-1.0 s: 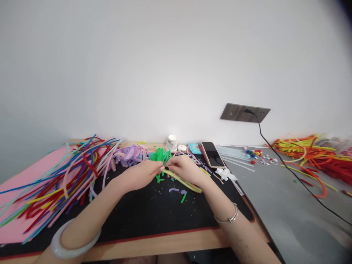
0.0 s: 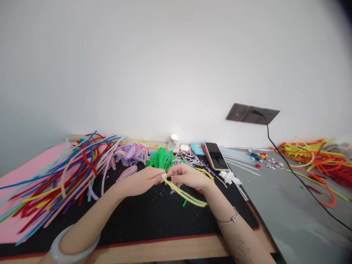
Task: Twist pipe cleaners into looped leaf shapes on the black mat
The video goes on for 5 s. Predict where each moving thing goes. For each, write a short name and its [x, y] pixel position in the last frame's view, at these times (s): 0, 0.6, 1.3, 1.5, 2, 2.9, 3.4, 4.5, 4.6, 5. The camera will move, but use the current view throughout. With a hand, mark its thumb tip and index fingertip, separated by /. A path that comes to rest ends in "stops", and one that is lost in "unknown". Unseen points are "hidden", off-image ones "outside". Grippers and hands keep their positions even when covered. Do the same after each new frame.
bunch of pale yellow pipe cleaners: [168, 183] [162, 166] [170, 166] [171, 166] [171, 167] [169, 168] [168, 168] [165, 172] stops
left hand: [166, 174]/[158, 184] [162, 161]/[156, 169] [168, 167]/[163, 177] [170, 168]/[164, 177] [168, 168]/[166, 178] [167, 170]/[166, 179] [166, 170]/[164, 179] [165, 162]/[165, 166] [165, 163]/[165, 167] [165, 165]/[166, 166]
right hand: [169, 181]/[167, 182] [172, 169]/[167, 166] [168, 168]/[170, 171] [169, 168]/[172, 171] [172, 164]/[174, 170] [169, 169]/[168, 172] [169, 169]/[174, 177] [164, 175]/[165, 176] [166, 174]/[166, 177] [169, 172]/[169, 179]

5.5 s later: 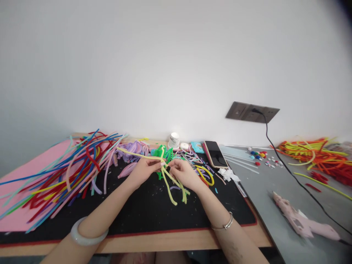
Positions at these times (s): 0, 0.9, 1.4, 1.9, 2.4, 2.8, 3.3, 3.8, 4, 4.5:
bunch of pale yellow pipe cleaners: [163, 165] [166, 165] [166, 164] [167, 164] [168, 164] [167, 164] [166, 168] [169, 168] stops
left hand: [166, 165]/[167, 163] [166, 163]/[165, 166] [169, 164]/[169, 166] [169, 162]/[167, 168] [166, 159]/[165, 171] [164, 165]/[169, 167] [159, 171]/[169, 166] [168, 165]/[172, 165] [168, 166]/[171, 168] [167, 168]/[166, 171]
right hand: [172, 172]/[168, 170] [171, 171]/[172, 168] [170, 162]/[168, 158] [169, 164]/[174, 166] [172, 162]/[178, 164] [174, 162]/[172, 160] [171, 170]/[173, 168] [170, 172]/[175, 173] [170, 173]/[175, 175] [170, 172]/[172, 174]

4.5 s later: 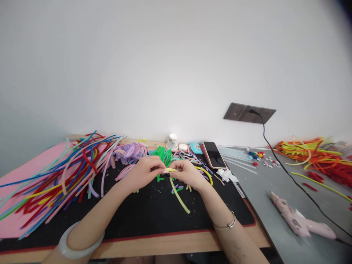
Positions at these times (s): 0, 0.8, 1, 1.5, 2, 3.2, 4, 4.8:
bunch of pale yellow pipe cleaners: [169, 171] [164, 190] [163, 174] [168, 163] [168, 173] [168, 175] [165, 166] [164, 164]
left hand: [165, 169]/[164, 173] [162, 171]/[157, 174] [156, 165]/[153, 168] [160, 170]/[159, 171] [162, 171]/[160, 173] [163, 172]/[161, 176] [155, 163]/[151, 168] [154, 162]/[150, 167]
right hand: [168, 174]/[170, 176] [169, 182]/[167, 190] [177, 165]/[175, 166] [166, 178]/[167, 184] [169, 173]/[171, 178] [167, 174]/[168, 180] [180, 163]/[183, 167] [187, 155]/[186, 161]

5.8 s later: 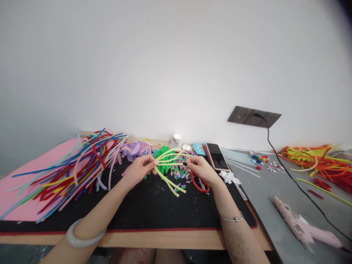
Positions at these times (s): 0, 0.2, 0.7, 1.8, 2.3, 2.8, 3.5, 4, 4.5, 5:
bunch of pale yellow pipe cleaners: [170, 163] [169, 160] [173, 163] [168, 162] [164, 157] [169, 157] [166, 154] [173, 168] [170, 180] [169, 169]
left hand: [159, 162]/[154, 167] [157, 159]/[153, 165] [162, 166]/[160, 171] [160, 162]/[156, 168] [153, 156]/[149, 163] [161, 163]/[158, 169] [154, 155]/[151, 163] [159, 163]/[154, 169] [163, 171]/[156, 176] [158, 162]/[152, 169]
right hand: [185, 164]/[189, 169] [191, 158]/[192, 161] [167, 177]/[164, 180] [177, 168]/[180, 175] [186, 162]/[190, 168] [167, 174]/[166, 177] [180, 166]/[185, 172] [199, 151]/[199, 159] [176, 175]/[171, 174] [182, 170]/[189, 177]

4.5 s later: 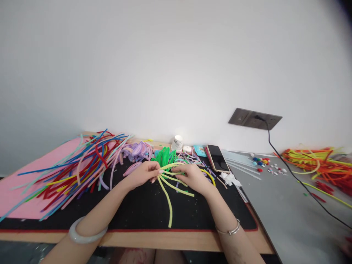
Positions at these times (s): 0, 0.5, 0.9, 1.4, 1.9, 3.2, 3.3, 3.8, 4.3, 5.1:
bunch of pale yellow pipe cleaners: [171, 180] [170, 170] [166, 161] [166, 183] [165, 191] [166, 200] [166, 199] [166, 193] [169, 197] [172, 184]
left hand: [164, 171]/[157, 176] [159, 163]/[153, 169] [152, 158]/[147, 164] [161, 172]/[155, 177] [163, 181]/[157, 184] [164, 189]/[157, 189] [163, 189]/[156, 189] [160, 181]/[153, 183] [167, 182]/[160, 185] [165, 169]/[161, 174]
right hand: [177, 176]/[172, 174] [183, 171]/[189, 178] [189, 167]/[190, 175] [175, 170]/[174, 167] [174, 179]/[177, 182] [169, 186]/[174, 190] [172, 186]/[177, 188] [187, 175]/[192, 180] [165, 183]/[165, 194] [165, 179]/[164, 186]

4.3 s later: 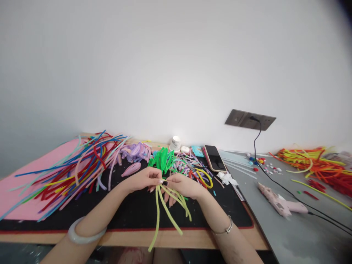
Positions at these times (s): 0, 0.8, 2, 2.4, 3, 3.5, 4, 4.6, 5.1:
bunch of pale yellow pipe cleaners: [167, 197] [169, 184] [171, 177] [170, 178] [169, 176] [169, 174] [168, 173] [171, 170] [170, 169]
left hand: [165, 182]/[158, 185] [163, 169]/[159, 174] [162, 174]/[163, 173] [162, 173]/[162, 177] [162, 177]/[160, 179] [163, 175]/[160, 176] [164, 174]/[160, 179] [162, 169]/[158, 176] [162, 166]/[162, 164]
right hand: [163, 183]/[162, 194] [163, 178]/[162, 186] [176, 178]/[178, 186] [176, 178]/[177, 187] [179, 173]/[181, 176] [178, 171]/[180, 174] [176, 173]/[181, 176] [179, 169]/[185, 175] [179, 169]/[183, 176]

